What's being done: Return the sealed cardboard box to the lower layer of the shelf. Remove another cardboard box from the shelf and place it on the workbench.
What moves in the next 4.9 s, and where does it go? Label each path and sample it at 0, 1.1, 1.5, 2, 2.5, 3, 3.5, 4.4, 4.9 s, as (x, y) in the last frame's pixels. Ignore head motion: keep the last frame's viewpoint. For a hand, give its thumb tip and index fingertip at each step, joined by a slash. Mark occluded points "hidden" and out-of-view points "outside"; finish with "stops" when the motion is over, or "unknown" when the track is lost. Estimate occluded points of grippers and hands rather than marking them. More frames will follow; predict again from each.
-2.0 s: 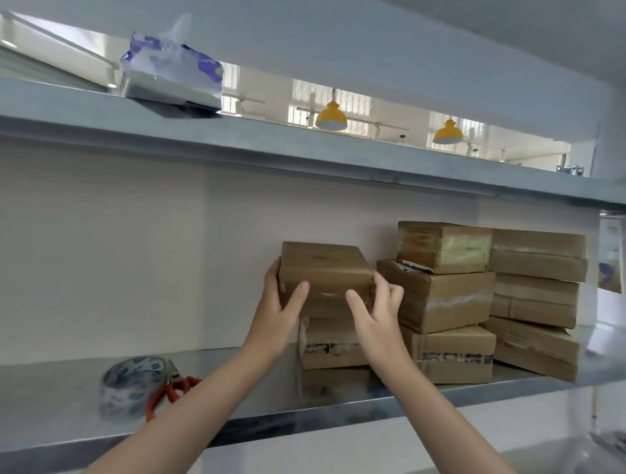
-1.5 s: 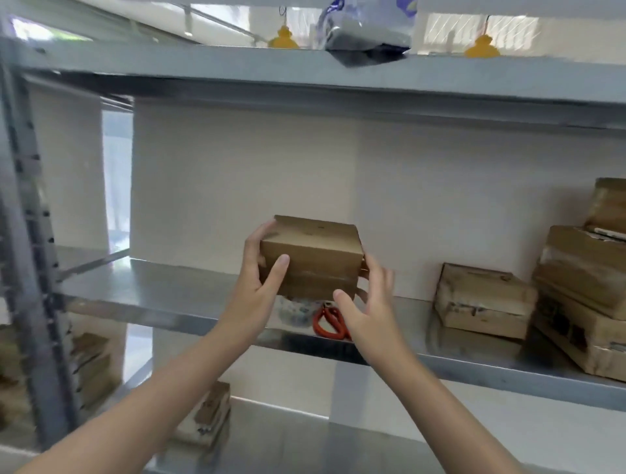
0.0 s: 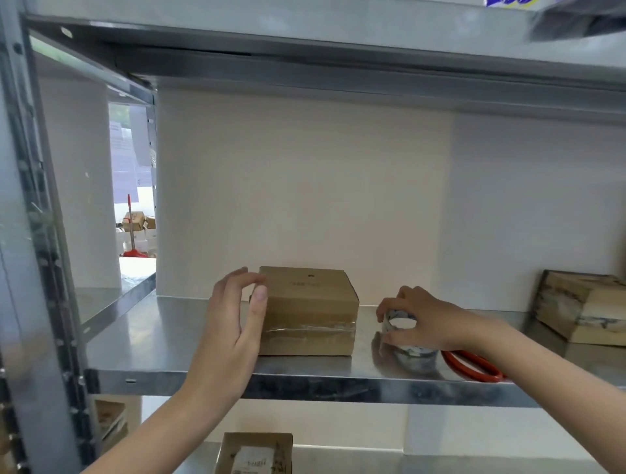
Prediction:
roll of clear tape: (408, 334) (382, 326) (378, 318) (370, 311) (366, 304) (362, 313) (361, 308) (387, 264) (386, 285)
left hand: (262, 289)/(267, 276) (348, 299)/(365, 277) (339, 313)/(337, 270) (348, 312)/(325, 300) (344, 306)/(323, 288) (321, 295)/(317, 279) (328, 303)/(325, 307) (254, 235)/(228, 225) (241, 266)/(222, 261)
right hand: (382, 336)/(377, 322) (358, 349)/(356, 315) (350, 327)/(346, 325) (349, 316)/(343, 324) (339, 311)/(340, 318) (335, 320)/(335, 326) (336, 313)/(337, 320) (365, 233)/(400, 251) (357, 274)/(396, 266)

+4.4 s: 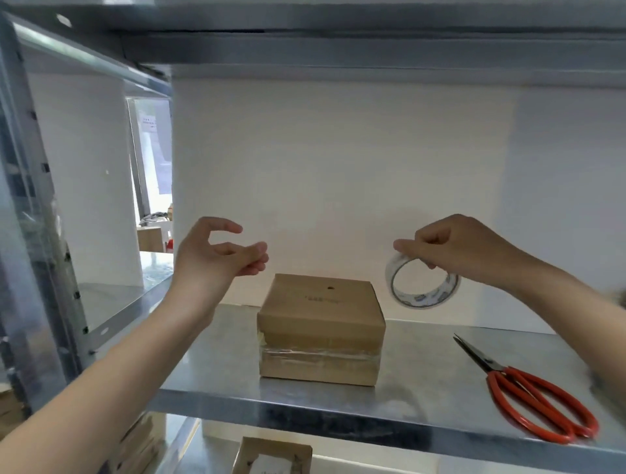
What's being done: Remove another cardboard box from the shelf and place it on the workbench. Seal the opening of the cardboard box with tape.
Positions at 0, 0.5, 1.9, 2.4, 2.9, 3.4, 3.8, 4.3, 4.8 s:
plain brown cardboard box: (321, 329) (321, 329) (353, 317) (359, 334) (370, 334) (358, 324) (300, 336) (282, 339) (303, 321)
roll of clear tape: (423, 278) (421, 300) (416, 238) (394, 224) (438, 279) (397, 246) (312, 241) (382, 313) (378, 231)
left hand: (265, 242)/(238, 229) (253, 274)/(234, 267) (391, 317)/(380, 230) (375, 329)/(334, 245) (389, 308)/(360, 221) (383, 289)/(359, 227) (274, 315)/(272, 250) (266, 325)/(273, 266) (357, 316)/(352, 234)
right hand: (396, 241)/(440, 264) (385, 287)/(433, 281) (430, 195)/(434, 234) (412, 177)/(424, 219) (426, 232)/(456, 262) (425, 205)/(420, 242) (334, 192)/(345, 242) (352, 290)/(395, 304) (391, 207)/(396, 241)

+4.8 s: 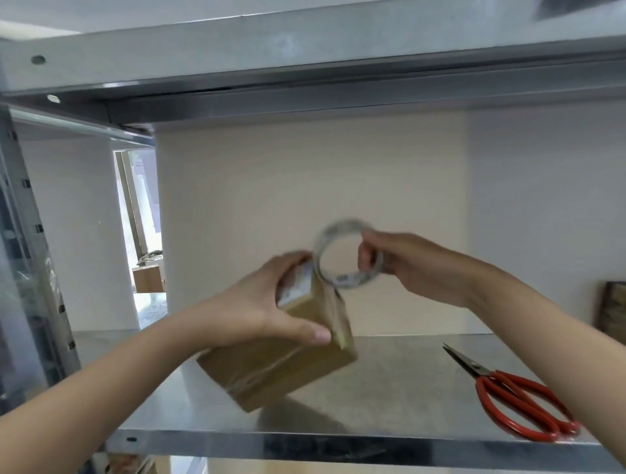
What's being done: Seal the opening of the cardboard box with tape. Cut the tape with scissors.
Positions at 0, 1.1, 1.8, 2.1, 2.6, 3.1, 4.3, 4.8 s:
plain brown cardboard box: (284, 347) (320, 352) (341, 358) (336, 358) (336, 357) (326, 371) hidden hidden
roll of clear tape: (348, 254) (389, 301) (316, 285) (374, 280) (425, 350) (424, 338) (421, 358) (421, 358)
left hand: (332, 337)/(326, 259) (325, 325)/(296, 231) (321, 370)/(303, 303) (311, 370)/(299, 305) (312, 375)/(305, 308) (406, 323)/(398, 307) unknown
right hand: (356, 231)/(366, 262) (365, 267)/(388, 283) (332, 250)/(340, 288) (364, 226)/(384, 263) (387, 322)/(431, 321) (415, 285)/(435, 335) unknown

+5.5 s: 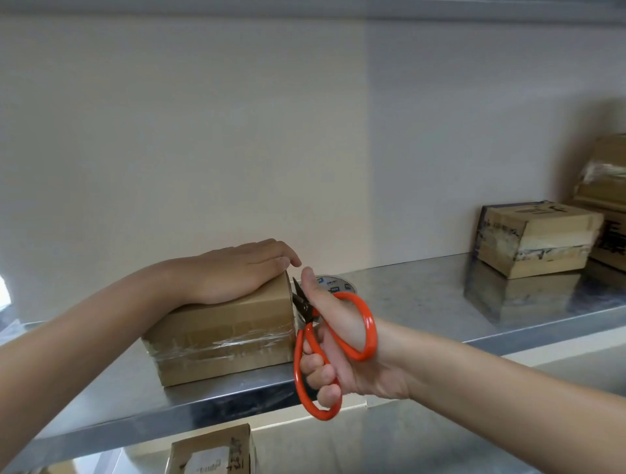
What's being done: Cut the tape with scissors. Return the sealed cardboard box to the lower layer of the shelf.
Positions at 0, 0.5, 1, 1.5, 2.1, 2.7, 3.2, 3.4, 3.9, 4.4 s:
plain brown cardboard box: hidden (227, 327) (229, 328) (200, 339) (185, 333) outside outside outside (309, 458) (303, 439)
roll of clear tape: (335, 287) (335, 287) (316, 302) (347, 291) (379, 295) stops
red-handled scissors: hidden (405, 285) (444, 312) stops

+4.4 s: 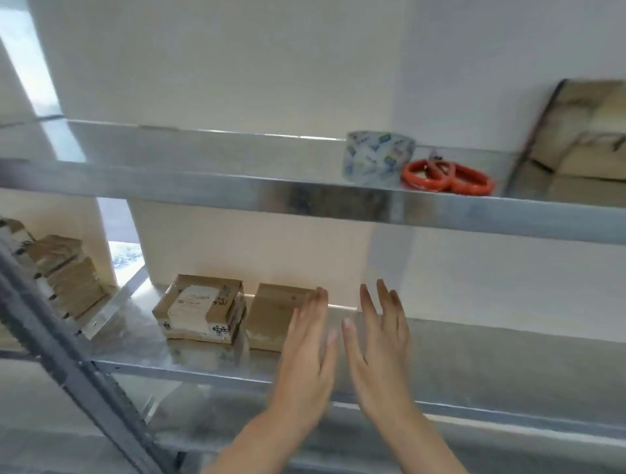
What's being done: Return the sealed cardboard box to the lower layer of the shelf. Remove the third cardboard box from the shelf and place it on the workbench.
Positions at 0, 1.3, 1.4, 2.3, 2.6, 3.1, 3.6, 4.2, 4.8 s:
small cardboard box with black print: (582, 129) outside outside (252, 19) (192, 70) (198, 87) stops
roll of clear tape: (379, 156) (379, 156) (379, 156) (379, 156) (379, 156) (379, 156) (365, 146) (273, 31) outside
left hand: (336, 324)/(326, 287) outside/(582, 49) outside/(576, 78) outside (173, 35)/(163, 1) outside outside outside outside
right hand: (348, 317)/(360, 281) outside outside outside/(279, 2) (252, 38)/(262, 62) (316, 149)/(360, 120) (324, 134)/(324, 131) outside outside

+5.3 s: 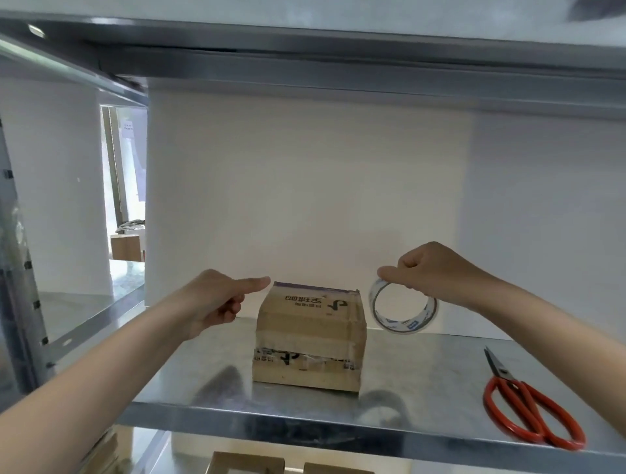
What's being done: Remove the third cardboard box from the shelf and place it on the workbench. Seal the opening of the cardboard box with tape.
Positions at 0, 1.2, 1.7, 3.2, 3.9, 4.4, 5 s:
small cardboard box with black print: (310, 337) (361, 320) (352, 340) (359, 341) (362, 340) (354, 333) (296, 334)
roll of clear tape: (404, 304) (345, 218) (436, 299) (429, 337) (383, 244) (422, 283) (240, 260)
left hand: (271, 284)/(249, 294) (368, 281)/(342, 260) (354, 308)/(333, 280) (417, 335)/(381, 250) (377, 326)/(341, 277) (372, 325)/(322, 253) (298, 333)/(279, 288)
right hand: (377, 272)/(416, 279) (372, 185)/(369, 229) (416, 260)/(450, 282) (396, 306)/(432, 319) (394, 208)/(413, 240) (408, 244)/(440, 266) (290, 255)/(291, 281)

